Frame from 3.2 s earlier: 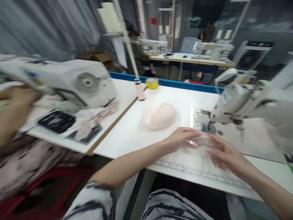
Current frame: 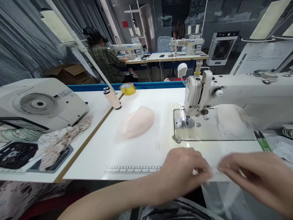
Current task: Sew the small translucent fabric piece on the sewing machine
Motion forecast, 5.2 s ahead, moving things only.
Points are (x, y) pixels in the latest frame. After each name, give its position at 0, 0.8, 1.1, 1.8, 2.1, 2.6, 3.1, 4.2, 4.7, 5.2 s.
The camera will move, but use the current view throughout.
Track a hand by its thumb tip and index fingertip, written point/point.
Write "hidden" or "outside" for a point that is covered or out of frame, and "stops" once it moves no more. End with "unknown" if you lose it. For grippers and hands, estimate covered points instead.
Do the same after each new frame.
translucent pale pink fabric piece: (215, 176) (191, 135) (190, 130) (192, 129) (191, 129) (192, 128) (191, 128) (191, 126) (193, 128) (191, 129)
left hand: (211, 176)/(209, 177) (188, 139)/(191, 135) (187, 135)/(191, 131) (191, 137)/(190, 128) (191, 137)/(190, 128) (191, 138)/(190, 128) (191, 137)/(190, 128) (191, 138)/(191, 126) (188, 127)/(191, 128) (188, 128)/(190, 131)
right hand: (214, 158)/(215, 162) (196, 131)/(192, 130) (193, 129)/(191, 123) (196, 125)/(190, 121) (197, 125)/(189, 120) (198, 126)/(190, 120) (198, 125)/(190, 122) (197, 128)/(194, 127) (198, 127)/(196, 128) (194, 129)/(192, 130)

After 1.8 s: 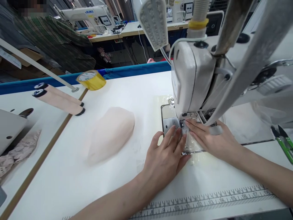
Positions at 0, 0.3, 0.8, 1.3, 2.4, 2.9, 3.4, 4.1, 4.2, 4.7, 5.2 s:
translucent pale pink fabric piece: (189, 138) (188, 138) (188, 138) (188, 137) (188, 134) (190, 137) (188, 138) (184, 134) stops
left hand: (188, 152)/(186, 136) (189, 153)/(186, 137) (189, 154)/(186, 137) (189, 153)/(187, 137) (189, 153)/(188, 134) (184, 137)/(187, 135) (183, 140)/(187, 141) (187, 157)/(187, 141) (187, 156)/(187, 139) (186, 152)/(186, 137) (186, 151)/(186, 136)
right hand: (195, 132)/(186, 124) (196, 131)/(184, 124) (197, 133)/(185, 124) (198, 132)/(185, 127) (197, 138)/(192, 135) (198, 137)/(194, 137) (192, 140)/(189, 140) (195, 142)/(187, 143) (195, 141)/(187, 141) (191, 141)/(186, 136) (191, 142)/(186, 134)

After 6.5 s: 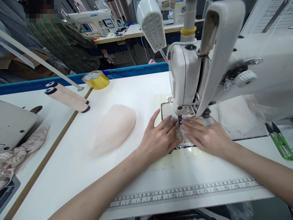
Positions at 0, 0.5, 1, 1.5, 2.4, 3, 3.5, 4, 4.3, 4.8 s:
left hand: (182, 139)/(181, 125) (182, 138)/(182, 126) (173, 133)/(174, 126) (175, 133)/(176, 124) (187, 146)/(184, 128) (188, 145)/(184, 128) (184, 141)/(185, 128) (179, 135)/(181, 125) (181, 125)/(180, 124) (180, 124)/(181, 123)
right hand: (187, 134)/(182, 125) (187, 134)/(184, 126) (207, 121)/(195, 125) (202, 135)/(187, 135) (201, 131)/(188, 132) (198, 131)/(186, 129) (196, 130)/(185, 126) (188, 126)/(186, 125) (187, 123)/(186, 121) (187, 123)/(186, 121)

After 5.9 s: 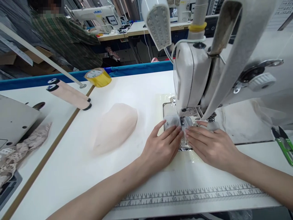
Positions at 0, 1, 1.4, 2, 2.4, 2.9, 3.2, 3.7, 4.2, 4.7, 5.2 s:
translucent pale pink fabric piece: (180, 125) (179, 125) (179, 124) (181, 124) (174, 131) (94, 156) (106, 129) (113, 129) stops
translucent pale pink fabric piece: hidden hidden hidden hidden hidden hidden hidden hidden hidden (243, 116) (252, 119)
left hand: (179, 142)/(186, 133) (181, 145)/(186, 137) (180, 141)/(183, 132) (178, 131)/(179, 122) (165, 139)/(165, 145) (74, 146)/(82, 145) (101, 106)/(105, 109) (105, 112)/(108, 110) (108, 147)/(123, 139) (238, 177)/(224, 165) (253, 146)/(249, 126)
right hand: (191, 140)/(187, 138) (202, 133)/(187, 132) (200, 131)/(186, 129) (200, 130)/(189, 126) (186, 150)/(175, 130) (103, 150)/(108, 162) (115, 112)/(122, 117) (129, 113)/(132, 116) (213, 161)/(202, 163) (250, 126)/(236, 120) (268, 109)/(256, 108)

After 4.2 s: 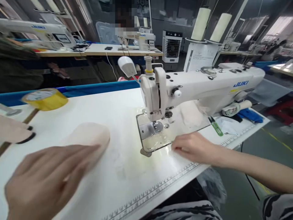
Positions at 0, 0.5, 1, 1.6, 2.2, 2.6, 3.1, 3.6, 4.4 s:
translucent pale pink fabric piece: hidden (192, 114) (197, 115) (171, 174) (165, 163) (157, 148) (157, 148) (157, 147) (160, 151)
left hand: (84, 162)/(101, 150) (193, 149)/(187, 148) (200, 130)/(196, 119) (169, 157)/(166, 153) (159, 149)/(153, 150) (152, 143)/(151, 147) (152, 144)/(151, 148) (157, 146)/(153, 143) (158, 151)/(159, 155)
right hand: (179, 147)/(173, 152) (197, 119)/(190, 118) (199, 107)/(195, 107) (162, 159)/(176, 160) (159, 148)/(161, 151) (160, 143)/(155, 140) (161, 143)/(156, 142) (160, 142)/(156, 144) (163, 146)/(162, 150)

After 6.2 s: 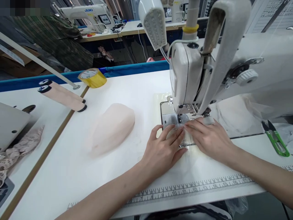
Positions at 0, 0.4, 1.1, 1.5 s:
left hand: (186, 147)/(187, 133) (187, 145)/(185, 130) (187, 143)/(185, 128) (185, 140)/(184, 125)
right hand: (194, 131)/(185, 126) (197, 129)/(186, 122) (196, 127)/(185, 121) (196, 125)/(185, 117)

